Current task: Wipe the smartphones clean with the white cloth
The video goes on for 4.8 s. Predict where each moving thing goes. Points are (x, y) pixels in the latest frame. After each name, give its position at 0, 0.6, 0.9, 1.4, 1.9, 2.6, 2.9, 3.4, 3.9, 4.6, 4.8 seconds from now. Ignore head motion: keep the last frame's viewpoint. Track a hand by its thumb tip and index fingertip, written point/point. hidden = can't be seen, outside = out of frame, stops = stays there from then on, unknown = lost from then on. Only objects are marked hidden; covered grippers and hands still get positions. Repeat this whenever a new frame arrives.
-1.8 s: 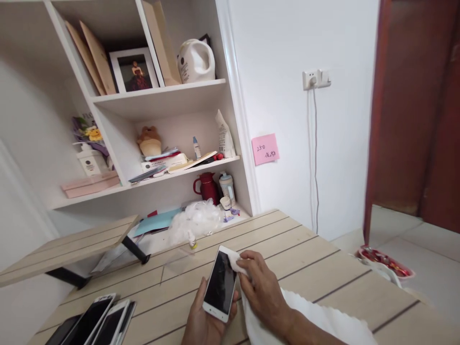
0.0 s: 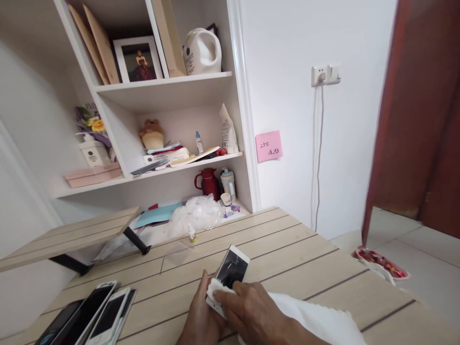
white smartphone with cracked screen: (229, 276) (230, 273) (232, 275) (233, 274) (228, 288) (227, 290) (229, 277) (226, 289) (225, 293) (223, 293) (227, 279)
left hand: (214, 273)/(225, 276) (217, 275)/(228, 273) (215, 273)/(229, 275) (216, 275)/(232, 277) (221, 278)/(227, 275) (220, 280)/(229, 276) (215, 276)/(229, 275) (214, 278)/(230, 275) (216, 279)/(229, 276) (213, 277)/(225, 273) (213, 277)/(226, 275)
right hand: (229, 303)/(218, 297) (232, 292)/(219, 278) (230, 300)/(216, 289) (233, 294)/(219, 278) (242, 276)/(231, 258) (244, 270)/(235, 253) (234, 291)/(221, 274) (237, 284)/(224, 269) (240, 279)/(229, 263) (235, 291)/(223, 274) (233, 299)/(218, 282)

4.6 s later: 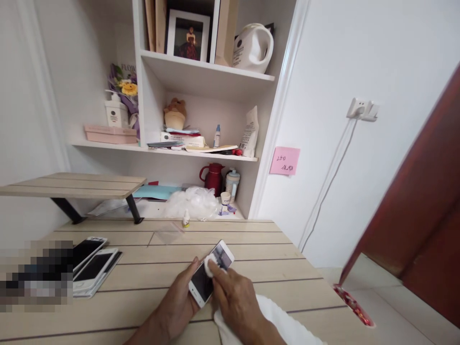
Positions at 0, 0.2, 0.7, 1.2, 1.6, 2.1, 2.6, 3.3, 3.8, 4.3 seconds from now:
white smartphone with cracked screen: (207, 278) (214, 267) (214, 268) (210, 278) (210, 280) (212, 277) (206, 271) (204, 269) (200, 263) (199, 261)
white cloth: (273, 316) (270, 318) (268, 318) (274, 318) (278, 319) (280, 317) (275, 316) (271, 316) (263, 319) (263, 316)
left hand: (202, 262)/(213, 262) (201, 261)/(214, 263) (198, 257)/(215, 262) (204, 264)/(216, 264) (205, 266)/(216, 265) (206, 267)/(217, 266) (199, 259)/(208, 262) (198, 259)/(206, 259) (192, 256)/(203, 255) (190, 258)/(200, 255)
right hand: (219, 281)/(211, 262) (215, 286)/(205, 267) (213, 291)/(201, 269) (227, 272)/(219, 254) (227, 270)/(220, 252) (232, 266)/(227, 248) (224, 273)/(217, 256) (222, 278)/(214, 262) (212, 293)/(200, 276) (212, 293)/(201, 277)

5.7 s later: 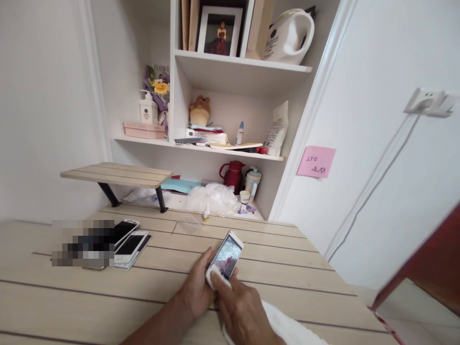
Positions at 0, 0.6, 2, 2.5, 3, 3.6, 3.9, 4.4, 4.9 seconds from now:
white smartphone with cracked screen: (226, 259) (226, 269) (233, 269) (233, 268) (236, 269) (232, 276) (235, 264) (232, 263) (230, 267)
white cloth: (279, 321) (289, 320) (308, 323) (309, 325) (312, 326) (313, 325) (317, 328) (314, 328) (307, 327)
left hand: (218, 249)/(230, 251) (219, 249)/(231, 259) (231, 260)/(237, 257) (230, 256)/(237, 259) (234, 262)/(239, 259) (227, 291)/(230, 269) (235, 270)/(235, 254) (233, 270)/(234, 257) (233, 284)/(233, 255)
right hand: (226, 294)/(213, 271) (235, 280)/(225, 259) (251, 264)/(246, 242) (253, 258)/(251, 239) (256, 256)/(250, 239) (253, 258)/(246, 240) (259, 256)/(251, 240) (249, 268)/(241, 246) (244, 269)/(235, 253)

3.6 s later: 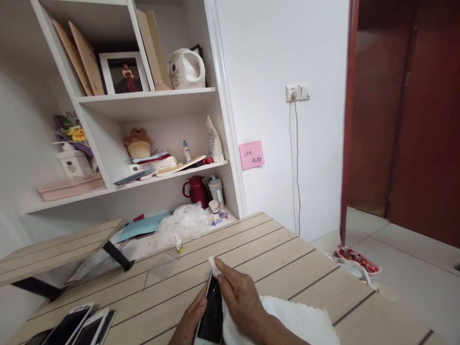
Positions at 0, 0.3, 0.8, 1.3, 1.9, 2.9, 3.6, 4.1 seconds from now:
white smartphone with cracked screen: (211, 309) (211, 292) (208, 294) (207, 299) (204, 313) (203, 304) (202, 304) (195, 299)
white cloth: (284, 312) (288, 312) (286, 315) (281, 317) (280, 319) (283, 319) (286, 319) (280, 322)
left hand: (207, 331)/(208, 301) (210, 301)/(212, 279) (208, 303)/(210, 285) (210, 319)/(211, 282) (201, 303)/(209, 288) (201, 302)/(203, 278) (197, 295)/(197, 280) (192, 294)/(198, 288)
right hand: (222, 277)/(214, 261) (227, 271)/(218, 257) (223, 290)/(209, 271) (218, 294)/(206, 281) (217, 300)/(203, 279) (222, 282)/(217, 260) (222, 288)/(211, 268) (214, 308)/(200, 294)

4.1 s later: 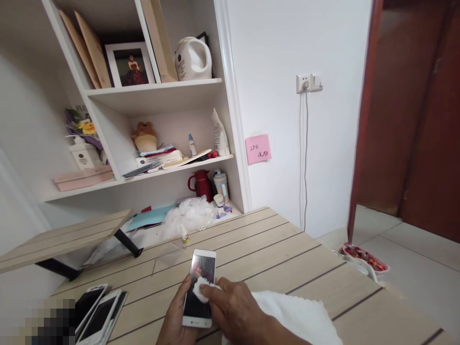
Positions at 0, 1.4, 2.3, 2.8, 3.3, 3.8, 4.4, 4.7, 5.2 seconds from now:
white smartphone with cracked screen: (201, 285) (194, 289) (190, 286) (193, 292) (202, 303) (209, 303) (205, 311) (204, 312) (208, 296)
white cloth: (282, 310) (274, 309) (264, 325) (266, 320) (259, 332) (261, 330) (261, 331) (260, 332) (265, 322)
left hand: (197, 280)/(203, 275) (187, 278)/(199, 276) (184, 276)/(200, 271) (187, 278)/(206, 281) (200, 287)/(209, 297) (206, 293)/(209, 311) (203, 297)/(209, 305) (202, 295)/(211, 304) (199, 284)/(211, 298)
right hand: (218, 294)/(205, 281) (215, 308)/(203, 299) (209, 325)/(194, 313) (213, 320)/(196, 310) outside (207, 337)/(186, 326) outside outside (208, 326)/(192, 311)

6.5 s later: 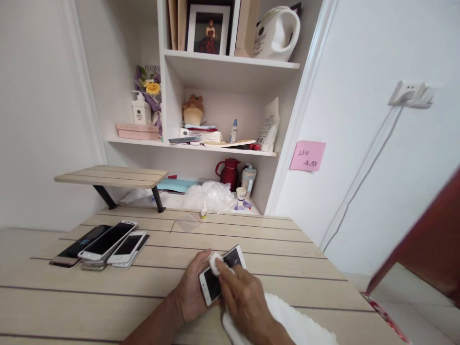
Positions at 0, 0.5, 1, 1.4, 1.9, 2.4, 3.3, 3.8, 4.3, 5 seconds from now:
white smartphone with cracked screen: (225, 266) (221, 279) (225, 272) (225, 272) (224, 274) (223, 271) (218, 264) (217, 262) (215, 260) (210, 256)
white cloth: (282, 314) (287, 316) (295, 316) (295, 316) (290, 315) (290, 314) (287, 312) (285, 315) (288, 315) (283, 314)
left hand: (213, 252)/(228, 264) (225, 273)/(231, 263) (227, 274)/(235, 254) (226, 275)/(234, 252) (224, 274)/(230, 253) (224, 273)/(231, 251) (214, 248)/(224, 254) (212, 248)/(221, 257) (208, 246)/(217, 254) (203, 245)/(217, 249)
right hand: (227, 277)/(219, 257) (235, 268)/(226, 250) (243, 259)/(238, 242) (245, 259)/(239, 242) (236, 263)/(231, 244) (240, 260)/(234, 242) (234, 272)/(224, 256) (224, 285)/(212, 274) (225, 279)/(214, 268) (223, 286)/(211, 274)

